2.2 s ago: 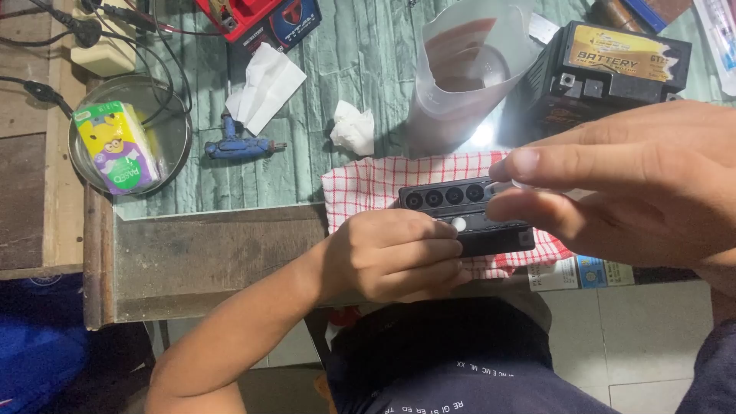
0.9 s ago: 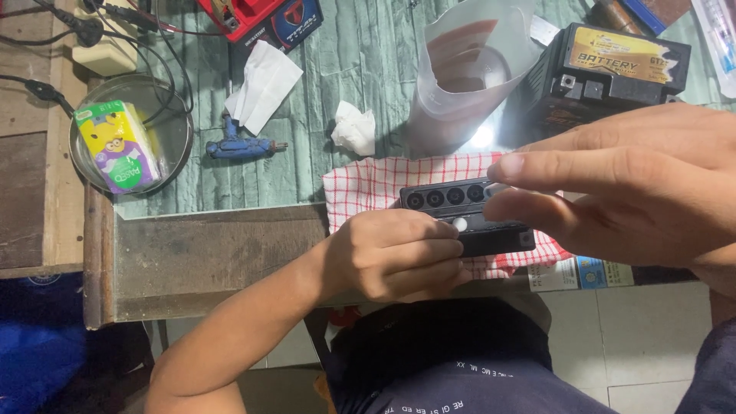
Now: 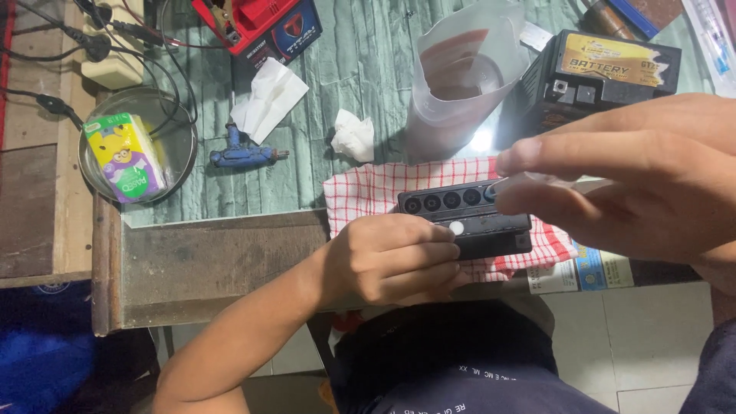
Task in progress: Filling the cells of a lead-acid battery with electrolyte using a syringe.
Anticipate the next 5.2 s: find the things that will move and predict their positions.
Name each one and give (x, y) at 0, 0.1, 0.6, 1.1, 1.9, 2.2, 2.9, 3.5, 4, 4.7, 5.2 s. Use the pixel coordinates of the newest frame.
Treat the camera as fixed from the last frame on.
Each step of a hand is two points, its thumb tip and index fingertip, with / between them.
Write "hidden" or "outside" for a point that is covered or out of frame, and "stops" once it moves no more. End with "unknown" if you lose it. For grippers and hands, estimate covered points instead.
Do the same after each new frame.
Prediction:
clear plastic syringe with blue needle hub: (534, 179) (569, 155) outside outside outside outside hidden hidden hidden hidden hidden
left hand: (465, 277)/(454, 267) (462, 276)/(453, 264) (483, 172)/(464, 154) (557, 38)/outside (506, 24)/outside (513, 20)/outside (520, 10)/outside outside outside outside outside
right hand: (504, 201)/(510, 149) (541, 186)/(564, 112) outside (487, 51)/outside (483, 45)/(503, 33) (478, 41)/(516, 31) outside/(524, 43) (503, 2)/(524, 40) (525, 14)/(561, 42) (522, 39)/(559, 52) (530, 38)/(569, 43)

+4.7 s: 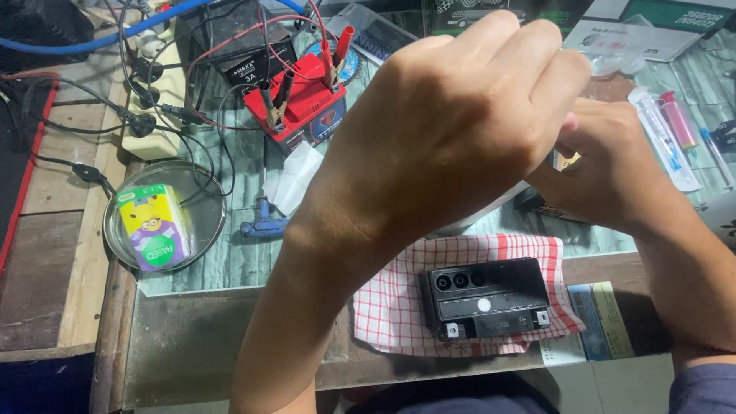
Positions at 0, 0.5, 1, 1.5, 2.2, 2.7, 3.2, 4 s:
left hand: (530, 63)/(529, 110) (527, 58)/(537, 97) (543, 70)/(545, 99) (550, 71)/(563, 103) (552, 59)/(558, 87) (548, 46)/(555, 82) (539, 46)/(551, 90) (639, 132)/(605, 27)
right hand: (531, 149)/(562, 163) (535, 148)/(569, 157) (513, 150)/(554, 158) (512, 162)/(549, 161) (506, 180)/(541, 150) (501, 161)/(555, 166) (504, 168)/(517, 151) (533, 143)/(572, 146)

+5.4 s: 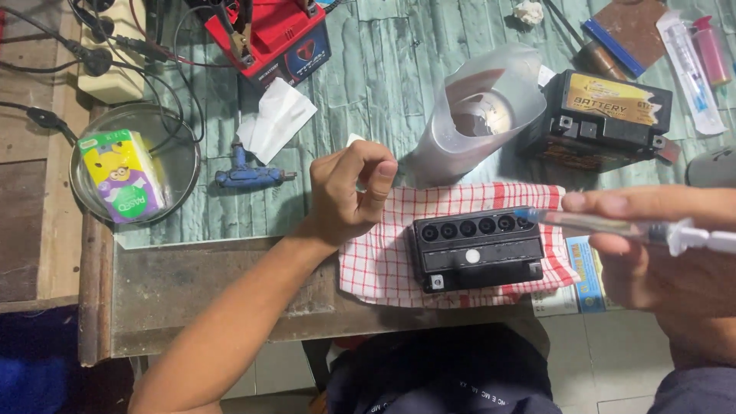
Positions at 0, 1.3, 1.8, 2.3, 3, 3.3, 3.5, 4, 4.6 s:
clear plastic syringe with blue needle hub: (644, 230) (569, 315) (572, 317) (587, 325) (599, 310) (608, 307) (613, 302) (611, 293) (602, 293)
black battery with six open cells: (478, 251) (474, 242) (474, 240) (474, 241) (474, 236) (475, 241) stops
left hand: (389, 163)/(387, 172) (447, 288)/(468, 206) stops
right hand: (649, 245)/(610, 223) (564, 337)/(576, 305) (582, 347)/(585, 311) (594, 339)/(608, 311) (594, 334)/(604, 287) (619, 313)/(621, 298) (609, 299)/(611, 270) (604, 299)/(599, 262) (605, 294)/(587, 253)

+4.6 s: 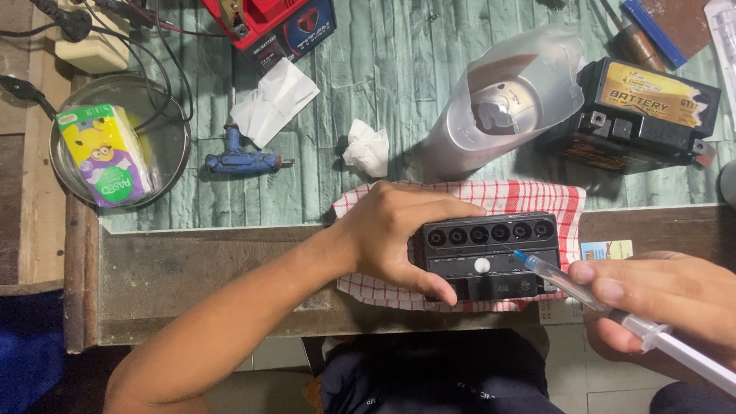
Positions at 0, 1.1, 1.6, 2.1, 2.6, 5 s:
clear plastic syringe with blue needle hub: (619, 315) (633, 313) (626, 310) (616, 312) (619, 310) (554, 241)
right hand: (620, 314)/(607, 271) (624, 323)/(620, 277) (610, 313)/(611, 269) (622, 317)/(590, 289) (621, 312)/(602, 282) (595, 240)/(554, 232)

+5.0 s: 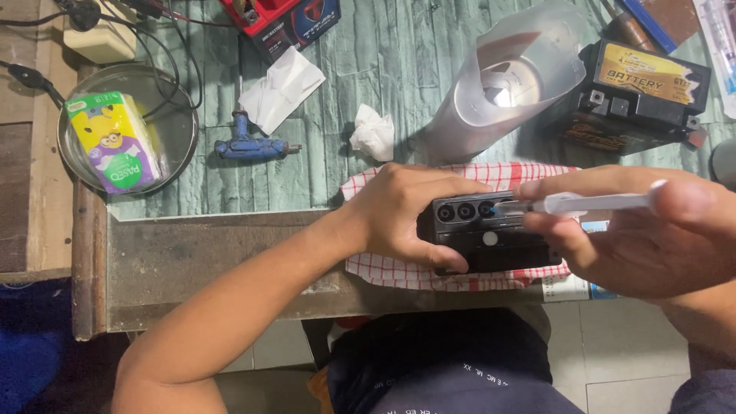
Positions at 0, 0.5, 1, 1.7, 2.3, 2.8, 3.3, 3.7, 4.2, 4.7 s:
clear plastic syringe with blue needle hub: (558, 205) (627, 195) (591, 196) (582, 195) (600, 209) (535, 193) (582, 190) (612, 189) (636, 202) (655, 217)
right hand: (597, 200)/(557, 197) (626, 205)/(624, 187) (593, 213)/(576, 190) (578, 212)/(559, 180) (618, 225)/(562, 194) (521, 211)/(595, 166) (628, 167)/(549, 188) (600, 184)/(589, 168) (655, 195)/(576, 191) (687, 205)/(590, 197)

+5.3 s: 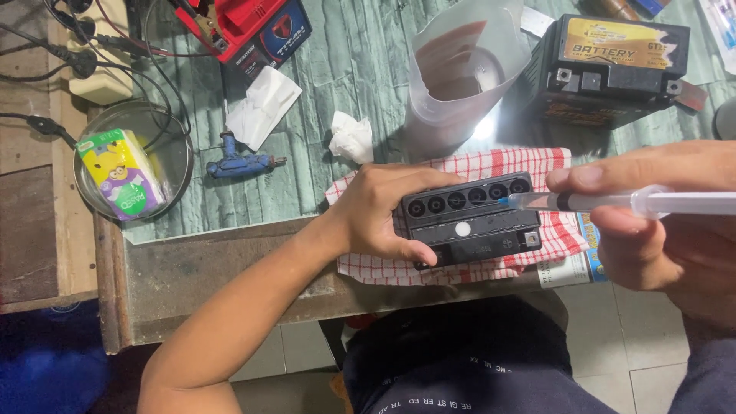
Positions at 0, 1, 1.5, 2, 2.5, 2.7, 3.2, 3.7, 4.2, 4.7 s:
clear plastic syringe with blue needle hub: (627, 202) (618, 210) (618, 218) (634, 209) (627, 211) (625, 222) (621, 221) (620, 221) (630, 217) (629, 212)
right hand: (624, 205)/(568, 180) (607, 219)/(561, 192) (620, 227)/(561, 194) (644, 203)/(575, 185) (615, 232)/(567, 190) (618, 242)/(574, 195) (609, 211)/(561, 195) (608, 210)/(562, 192) (617, 231)/(576, 189) (620, 215)/(590, 190)

